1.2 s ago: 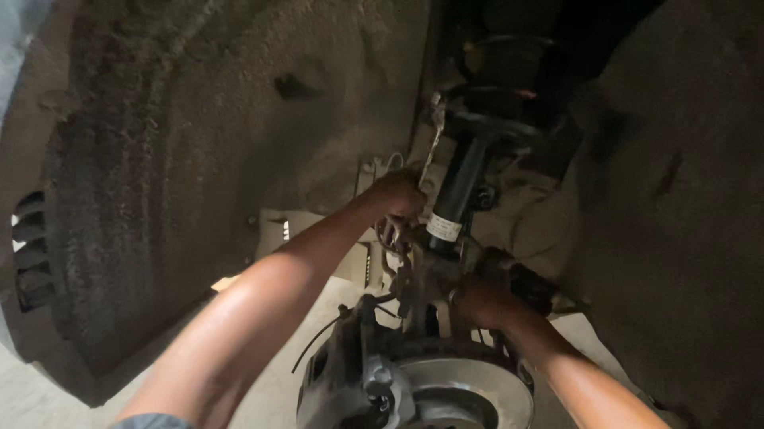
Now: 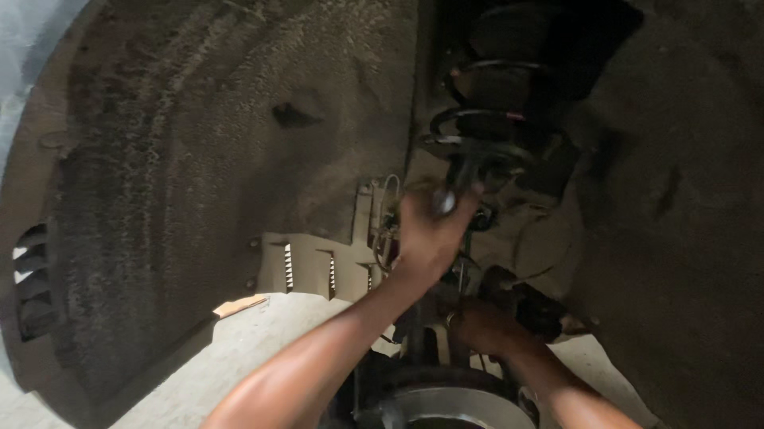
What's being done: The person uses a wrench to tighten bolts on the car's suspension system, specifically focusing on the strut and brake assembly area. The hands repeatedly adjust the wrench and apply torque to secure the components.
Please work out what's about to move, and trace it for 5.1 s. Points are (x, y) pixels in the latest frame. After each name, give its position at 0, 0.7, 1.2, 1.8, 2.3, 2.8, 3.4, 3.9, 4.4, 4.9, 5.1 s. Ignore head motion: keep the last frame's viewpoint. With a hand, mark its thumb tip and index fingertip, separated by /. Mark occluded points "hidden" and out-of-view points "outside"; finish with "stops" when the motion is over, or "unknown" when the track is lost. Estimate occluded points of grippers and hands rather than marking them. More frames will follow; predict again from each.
long silver ring wrench: (434, 219) (397, 310) (377, 213) (382, 212) (424, 205) (423, 356) (353, 234) (370, 224) (367, 217) (367, 208) (372, 207)
left hand: (454, 185)/(436, 194) (442, 315)/(424, 302) (355, 116)/(361, 140) (378, 107)/(361, 133) (448, 131)/(415, 145) (459, 426)/(449, 417) (330, 143)/(337, 161) (362, 134)/(365, 152) (344, 127)/(336, 146) (343, 109)/(333, 135) (353, 106)/(356, 140)
right hand: (449, 322)/(452, 327) (459, 333)/(463, 333) (456, 317)/(461, 327) (457, 327)/(463, 330) (452, 319)/(456, 324) (452, 330)/(458, 332) (461, 325)/(471, 328) (457, 319)/(465, 325) (457, 317)/(469, 329) (452, 317)/(463, 330) (454, 317)/(464, 334)

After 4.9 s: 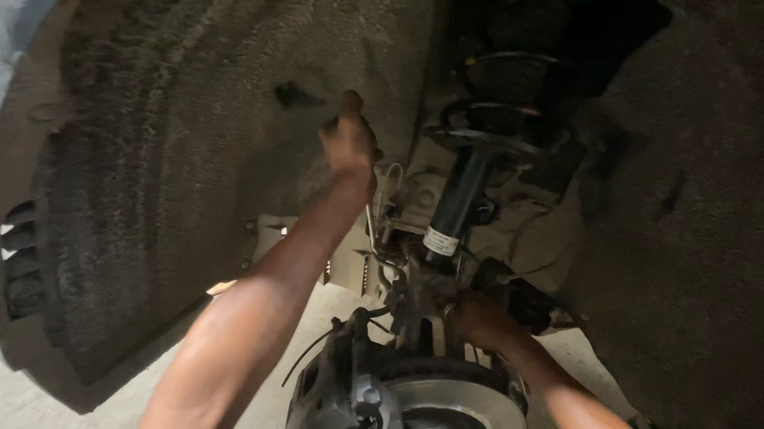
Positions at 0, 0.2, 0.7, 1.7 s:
long silver ring wrench: (368, 197) (373, 196) (388, 188) (400, 201)
left hand: (349, 92)/(337, 118) (359, 90)/(361, 125) (382, 85)/(371, 106) (404, 94)/(400, 113)

